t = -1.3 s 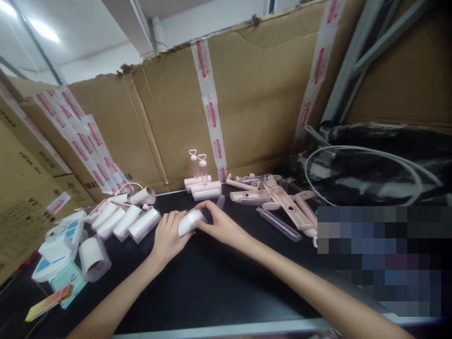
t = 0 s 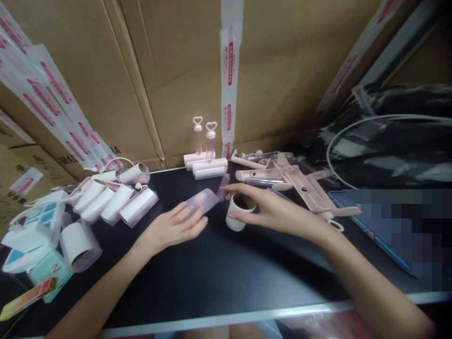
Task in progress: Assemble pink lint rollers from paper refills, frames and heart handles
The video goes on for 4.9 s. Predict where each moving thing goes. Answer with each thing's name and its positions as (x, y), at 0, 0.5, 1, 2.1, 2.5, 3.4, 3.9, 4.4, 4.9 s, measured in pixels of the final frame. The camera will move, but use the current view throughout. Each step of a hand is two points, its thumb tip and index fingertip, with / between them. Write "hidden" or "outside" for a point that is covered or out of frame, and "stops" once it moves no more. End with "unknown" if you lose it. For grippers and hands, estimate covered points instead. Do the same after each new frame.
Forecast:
white paper refill roll: (239, 213) (241, 207) (238, 203) (227, 273) (215, 270) (204, 236) (199, 237) (197, 231) (197, 231)
clear purple roller cover: (201, 202) (192, 203) (185, 208) stops
round pink end cap: (226, 233) (278, 280) (268, 269) hidden hidden hidden hidden hidden hidden
round pink end cap: hidden (214, 232) (214, 232) (214, 232) (211, 230) (205, 224) (199, 224) (242, 254) (262, 264)
left hand: (233, 220)/(251, 218) (230, 211)/(224, 189) (333, 288)/(341, 277) (263, 282)/(263, 238) (267, 280)/(260, 221) (258, 245)/(254, 219) (255, 242)/(246, 210) (254, 243)/(240, 213) (253, 244)/(240, 210)
right hand: (276, 209)/(266, 187) (278, 202)/(271, 186) (282, 202)/(275, 186) (259, 257)/(248, 243) (259, 274)/(240, 235) (252, 228)/(241, 213) (248, 239)/(231, 222) unknown

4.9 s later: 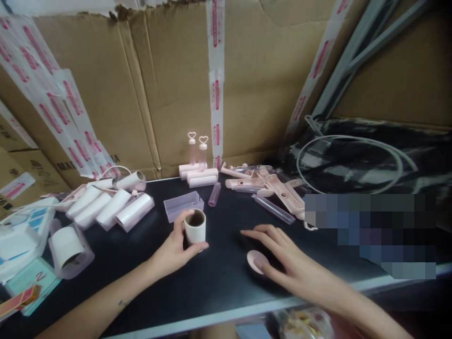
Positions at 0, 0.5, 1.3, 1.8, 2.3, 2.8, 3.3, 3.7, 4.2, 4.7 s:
white paper refill roll: (196, 229) (198, 233) (199, 226) (197, 224) (180, 218) (186, 229) (188, 229) (190, 233) (198, 253) (202, 275)
round pink end cap: (257, 262) (208, 214) (196, 217) (193, 215) (167, 202) (176, 208) (178, 209) (194, 225) hidden hidden
pink roller frame: (286, 195) (286, 195) (286, 195) (284, 185) (280, 159) (207, 227) (207, 213) (202, 209) (211, 234) (214, 265)
left hand: (249, 240)/(237, 209) (249, 243)/(230, 204) (244, 243)/(237, 216) (242, 245)/(228, 213) (244, 228)/(218, 198) (243, 230)/(222, 204) (254, 245)/(225, 204) (236, 242)/(235, 210) (243, 253)/(244, 212) (224, 247)/(235, 234)
right hand: (300, 257)/(286, 233) (262, 219)/(250, 198) unknown

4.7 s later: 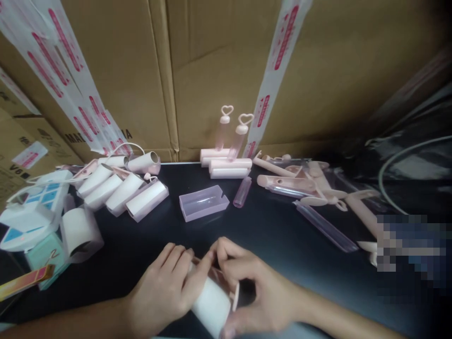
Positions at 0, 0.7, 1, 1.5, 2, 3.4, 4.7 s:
white paper refill roll: (210, 301) (214, 303) (215, 305) (212, 309) (182, 265) (207, 234) (208, 241)
clear purple roller cover: (203, 203) (203, 203) (203, 203) (203, 203) (203, 203) (210, 245) (208, 249)
pink roller frame: (225, 281) (224, 289) (223, 290) (220, 290) (206, 259) (210, 212) (210, 221)
clear purple handle tube: (242, 192) (242, 192) (242, 192) (242, 192) (242, 192) (242, 192) (228, 191)
left hand: (239, 262)/(254, 249) (238, 264)/(247, 257) (238, 263)/(247, 256) (238, 262)/(246, 257) (248, 264)/(246, 240) (256, 252)/(244, 203) (256, 260)/(255, 217)
right hand: outside/(290, 295) outside/(285, 312) (267, 334)/(282, 315) (263, 337)/(283, 323) (296, 263)/(274, 236) (282, 237)/(267, 206) (297, 193)/(282, 189)

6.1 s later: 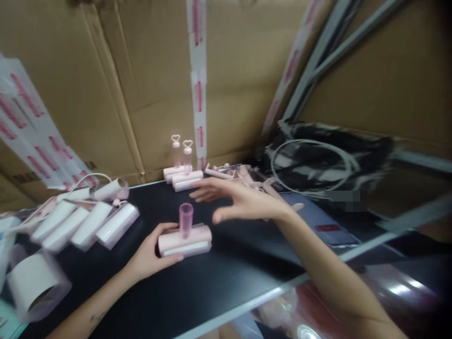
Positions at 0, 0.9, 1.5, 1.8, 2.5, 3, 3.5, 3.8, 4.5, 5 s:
white paper refill roll: (186, 249) (181, 296) (172, 292) (175, 286) (167, 302) (178, 275) (130, 196) (145, 185) (151, 190) (151, 190)
clear purple roller cover: (187, 253) (181, 312) (171, 303) (174, 296) (165, 316) (179, 285) (131, 201) (146, 190) (152, 195) (152, 195)
pink roller frame: (185, 238) (185, 279) (177, 275) (179, 270) (168, 286) (177, 261) (131, 188) (144, 177) (150, 182) (150, 182)
clear purple handle tube: (186, 220) (176, 230) (175, 231) (175, 232) (166, 242) (167, 235) (137, 168) (132, 161) (145, 166) (145, 166)
pink heart handle cap: hidden (197, 198) (169, 218) (172, 218) (161, 230) (163, 209) (143, 148) (125, 142) (140, 145) (140, 145)
white paper refill roll: (117, 223) (117, 223) (117, 223) (117, 223) (117, 223) (117, 223) (117, 223) (117, 223) (96, 234) (125, 230)
clear purple roller cover: (121, 231) (121, 231) (121, 231) (121, 231) (121, 231) (121, 231) (121, 231) (121, 231) (104, 239) (133, 234)
left hand: (227, 249)/(223, 223) (261, 205)/(246, 214) (251, 207)/(241, 208) (250, 205)/(240, 211) (254, 211)/(246, 206) (228, 242)/(226, 223) (200, 173)/(196, 168) (204, 171)/(200, 166) (183, 222)/(182, 199) (193, 223)/(199, 199)
right hand: (259, 207)/(244, 184) (256, 194)/(245, 176) (226, 197)/(227, 205) (225, 198)/(225, 208) (230, 199)/(221, 204) (250, 206)/(237, 176) (252, 200)/(243, 193) (251, 202)/(243, 199) (286, 197)/(294, 196) (274, 196)/(274, 197)

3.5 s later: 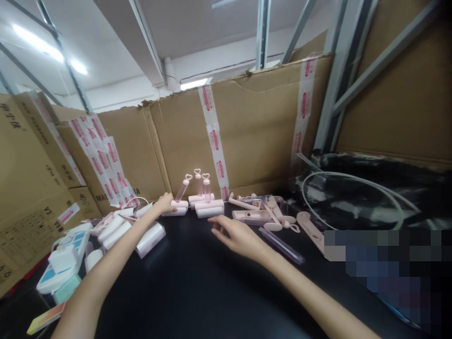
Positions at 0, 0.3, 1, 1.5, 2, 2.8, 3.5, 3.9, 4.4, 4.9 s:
white paper refill roll: (175, 211) (185, 205) (188, 208) stops
clear purple roller cover: (175, 215) (185, 209) (188, 211) stops
pink roller frame: (177, 205) (185, 199) (188, 202) stops
pink heart handle cap: (187, 179) (178, 175) (186, 178) stops
white paper refill roll: (150, 238) (150, 238) (155, 233) (170, 234) (202, 243) (226, 233) (232, 231) (220, 232) (213, 238) (211, 247)
clear purple roller cover: (153, 245) (153, 245) (157, 238) (173, 239) (202, 251) (202, 229) (187, 239) stops
round pink end cap: hidden hidden hidden hidden hidden hidden (227, 272) (206, 245) (198, 243) hidden
left hand: (224, 199)/(221, 195) (227, 198)/(225, 194) (206, 239)/(207, 219) (213, 241)/(220, 220) (241, 258)/(233, 222) (227, 240)/(244, 239) (264, 275)/(274, 261) (239, 236)/(247, 234) (234, 227)/(244, 226) (239, 236)/(243, 236)
right hand: (261, 226)/(255, 219) (262, 229)/(256, 225) (306, 231)/(315, 232) (288, 227)/(288, 228) (254, 231)/(253, 219) (263, 228)/(255, 219) (272, 218)/(273, 196) (267, 220)/(266, 206) (258, 230)/(260, 218) (263, 223)/(253, 213)

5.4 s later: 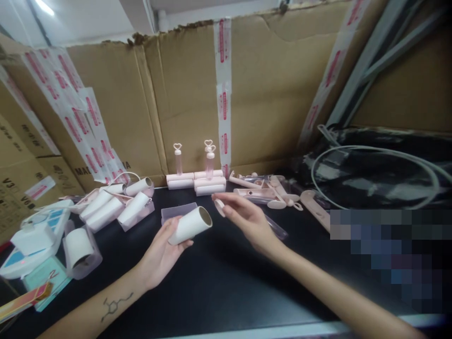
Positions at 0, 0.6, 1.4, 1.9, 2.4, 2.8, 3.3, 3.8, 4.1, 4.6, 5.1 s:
white paper refill roll: (191, 225) (195, 235) (202, 225) (280, 164) (288, 166) (228, 218) (216, 243) (206, 259) (222, 273) (228, 256) (207, 288)
round pink end cap: (220, 207) (213, 227) (211, 203) hidden hidden hidden hidden hidden (243, 248) (230, 262) (223, 298)
pink roller frame: (253, 193) (253, 193) (253, 193) (253, 193) (227, 209) (203, 224) (199, 241) (195, 238) (218, 239) (228, 241) (217, 272)
left hand: (223, 214)/(230, 213) (228, 220)/(236, 218) (236, 229)/(251, 229) (306, 185)/(307, 184) unknown
right hand: (266, 206)/(258, 196) (260, 228)/(251, 216) (244, 258)/(256, 191) (387, 166)/(350, 146) (373, 172)/(358, 146) (275, 248)/(275, 196) (256, 269)/(249, 215) (265, 293)/(249, 219) (276, 261)/(261, 228) (271, 269)/(278, 237) (268, 310)/(277, 274)

